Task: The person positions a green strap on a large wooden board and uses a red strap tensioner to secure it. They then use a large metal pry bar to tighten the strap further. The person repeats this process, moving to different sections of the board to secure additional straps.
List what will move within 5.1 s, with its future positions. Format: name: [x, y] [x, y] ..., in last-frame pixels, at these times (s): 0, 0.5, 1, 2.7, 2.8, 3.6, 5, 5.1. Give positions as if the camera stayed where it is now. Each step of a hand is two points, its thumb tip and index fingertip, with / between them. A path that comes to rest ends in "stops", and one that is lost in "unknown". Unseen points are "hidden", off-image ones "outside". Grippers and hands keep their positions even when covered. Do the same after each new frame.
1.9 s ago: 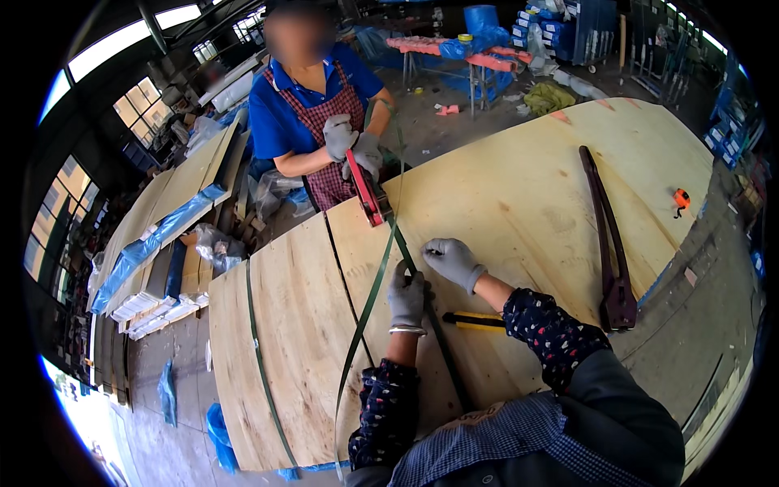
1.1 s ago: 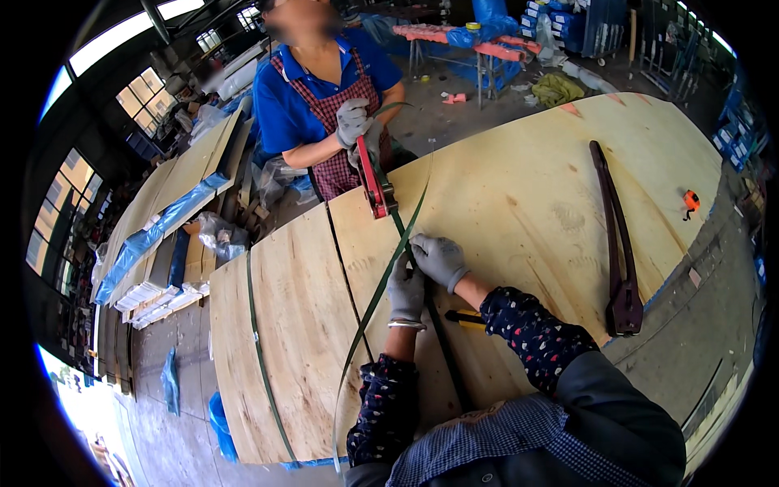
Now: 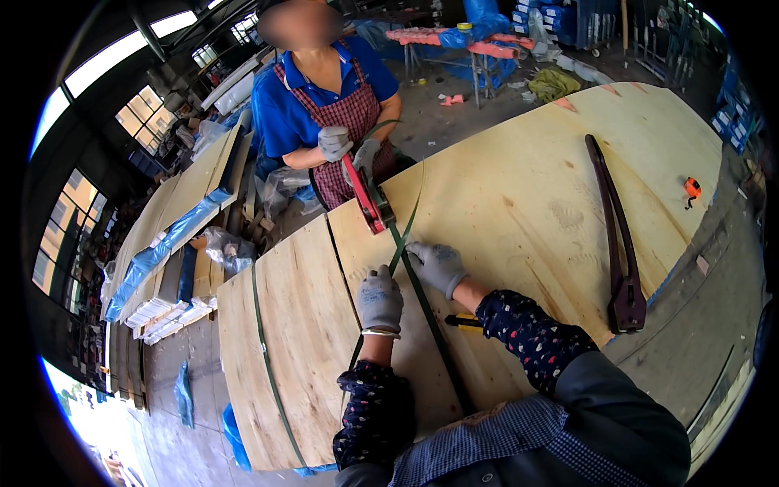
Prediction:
loose green plastic strap: [376, 298] [325, 297] [303, 244] [336, 322] stops
left hand: [394, 280]/[387, 270] [327, 303]/[325, 296] [306, 253]/[301, 236] [404, 259]/[396, 256] [406, 259]/[396, 256] [412, 257]/[401, 253] [410, 272]/[408, 257] [410, 274]/[407, 259]
right hand: [410, 255]/[411, 251] [411, 255]/[413, 250] [416, 254]/[417, 250] [423, 242]/[415, 239] [424, 241]/[415, 239] [414, 238]/[417, 243] [416, 259]/[407, 249] [415, 261]/[407, 250]

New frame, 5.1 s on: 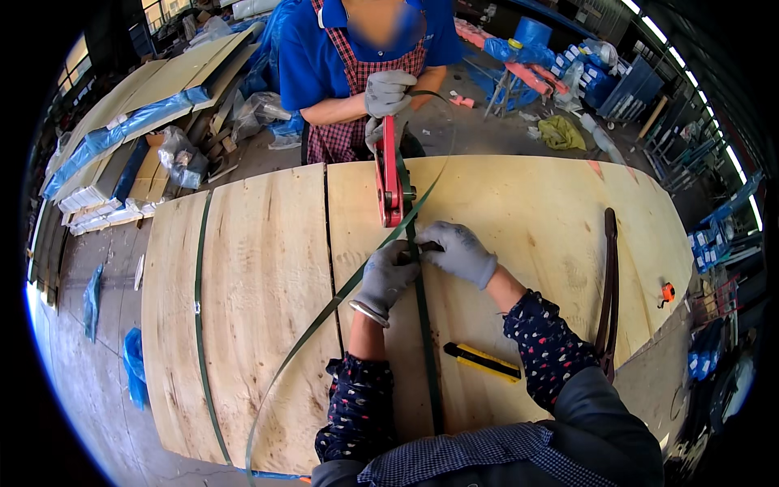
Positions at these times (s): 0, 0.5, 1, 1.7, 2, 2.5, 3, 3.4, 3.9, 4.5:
loose green plastic strap: [330, 308] [330, 308] [330, 308] [330, 308] [330, 308] [343, 286] [384, 266] [493, 307] [504, 301] [604, 236]
long-handled purple strap crimper: [609, 310] [609, 310] [609, 310] [609, 310] [609, 310] [609, 310] [604, 315] [595, 304] [595, 298] [649, 296]
left hand: [416, 266]/[415, 248] [414, 269]/[412, 250] [413, 269]/[410, 252] [416, 268]/[412, 248] [412, 270]/[408, 247] [410, 250]/[403, 242] [368, 264]/[362, 257] [462, 316]/[460, 298] [496, 333]/[484, 311] [490, 301]/[473, 282]
right hand: [426, 254]/[420, 240] [415, 259]/[413, 245] [410, 257]/[405, 233] [417, 259]/[418, 246] [409, 255]/[408, 245] [548, 322]/[559, 295] [583, 357]/[611, 339] [587, 316]/[615, 297] [588, 312]/[615, 283] [642, 332]/[654, 281]

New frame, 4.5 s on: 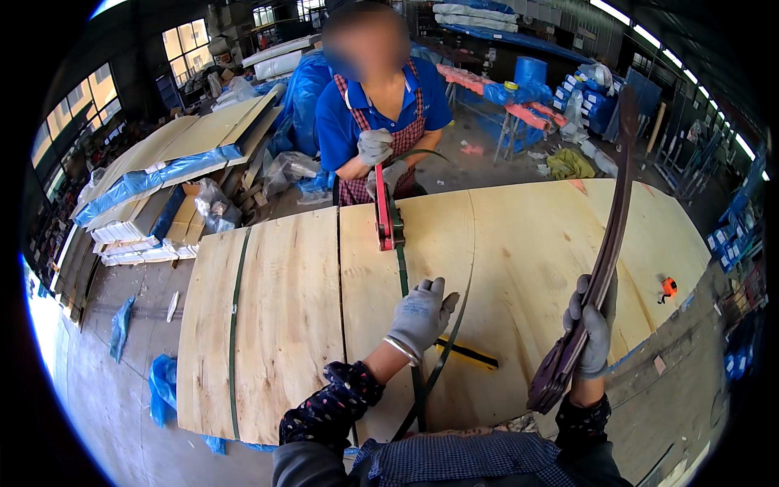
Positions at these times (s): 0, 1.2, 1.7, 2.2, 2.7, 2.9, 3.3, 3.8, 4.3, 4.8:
long-handled purple strap crimper: [601, 278] [377, 300] [395, 254] [403, 253] [400, 256] [402, 254] [422, 237] [426, 240] [415, 236] [412, 237]
left hand: [456, 300]/[443, 287] [186, 296]/[224, 316] [253, 230]/[277, 252] [281, 244]/[303, 256] [285, 245]/[303, 249] [274, 246]/[289, 244] [194, 191]/[204, 209] [196, 196]/[203, 214] [201, 173]/[212, 184] [205, 171]/[216, 182]
right hand: [588, 306]/[604, 263] [514, 256]/[480, 269] [481, 229]/[462, 242] [473, 228]/[459, 238] [508, 218]/[492, 227] [551, 206]/[534, 213] [564, 166]/[545, 173] [595, 158]/[572, 163] [588, 145]/[589, 162] [570, 144]/[574, 162]

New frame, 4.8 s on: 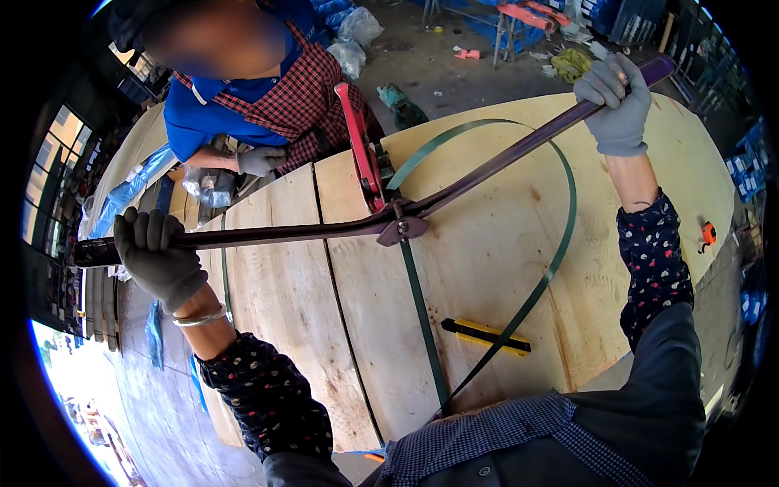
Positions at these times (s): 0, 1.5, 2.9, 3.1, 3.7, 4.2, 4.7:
long-handled purple strap crimper: [400, 223] [384, 246] [377, 242] [374, 243] [376, 240] stops
left hand: [119, 216]/[133, 225] [115, 230]/[132, 242] [94, 223]/[109, 226] [93, 223]/[107, 225] [89, 218]/[104, 218] stops
right hand: [620, 57]/[627, 85] [631, 65]/[635, 94] [642, 57]/[648, 87] stops

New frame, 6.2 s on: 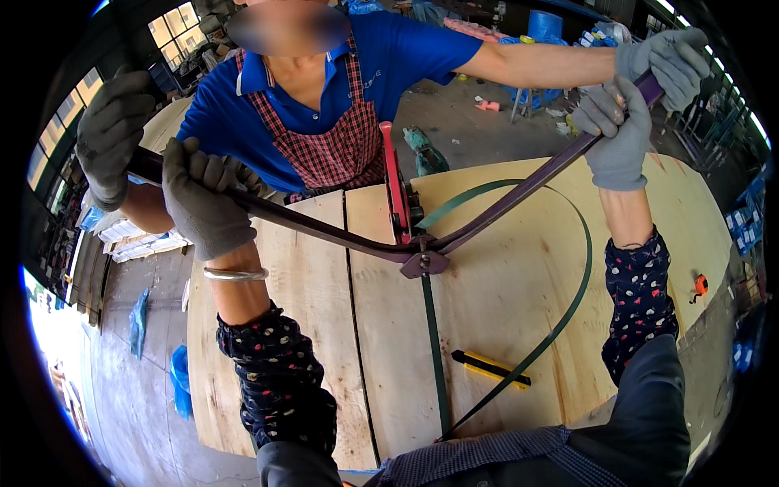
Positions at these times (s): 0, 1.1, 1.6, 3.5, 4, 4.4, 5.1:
long-handled purple strap crimper: [424, 257] [423, 199] [402, 200] [421, 276] [439, 373] outside outside
left hand: [171, 144]/[191, 148] [281, 9]/[301, 10] [384, 126]/[386, 112] [285, 298]/[307, 289] [308, 393]/[337, 400] outside outside
right hand: [622, 80]/[629, 110] outside [282, 29]/[257, 17] [589, 225]/[573, 240] [610, 335]/[585, 345] [594, 466]/[595, 465] outside

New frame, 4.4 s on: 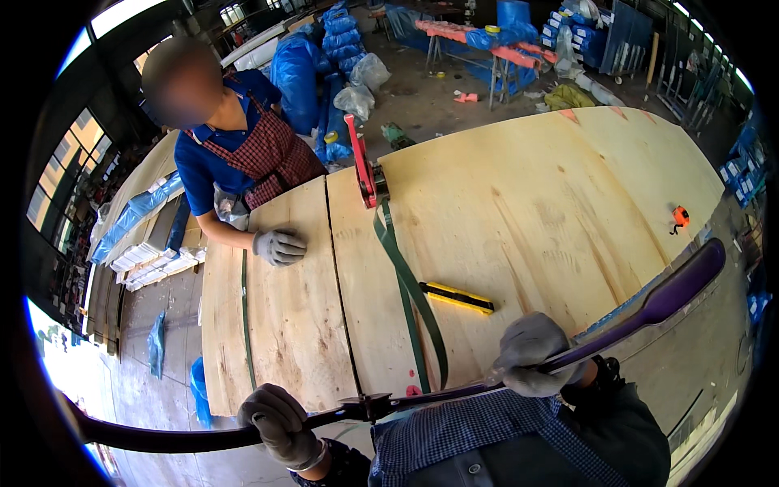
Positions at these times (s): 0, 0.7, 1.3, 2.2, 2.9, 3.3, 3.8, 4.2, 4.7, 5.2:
loose green plastic strap: [420, 298] [420, 298] [420, 298] [438, 427] [397, 440] [352, 451] [395, 474] [570, 417] [658, 398] [741, 357]
long-handled purple strap crimper: [369, 408] [465, 476] outside [600, 458] [600, 445] [594, 437] [597, 429] [630, 430] [658, 435] [667, 408]
left hand: [254, 410]/[279, 424] [434, 461]/[428, 457] outside [431, 416]/[438, 419] [393, 429]/[396, 434] [355, 442]/[360, 448] [396, 466]/[396, 464] [541, 459]/[542, 462] [601, 450]/[602, 454] [682, 407]/[678, 420]
right hand: [503, 374]/[501, 371] [534, 483]/[496, 436] outside [594, 466]/[595, 467] [593, 457]/[593, 459] [590, 448]/[590, 452] [589, 447]/[589, 450] [614, 444]/[614, 451] [645, 436]/[644, 440] [664, 417]/[663, 420]

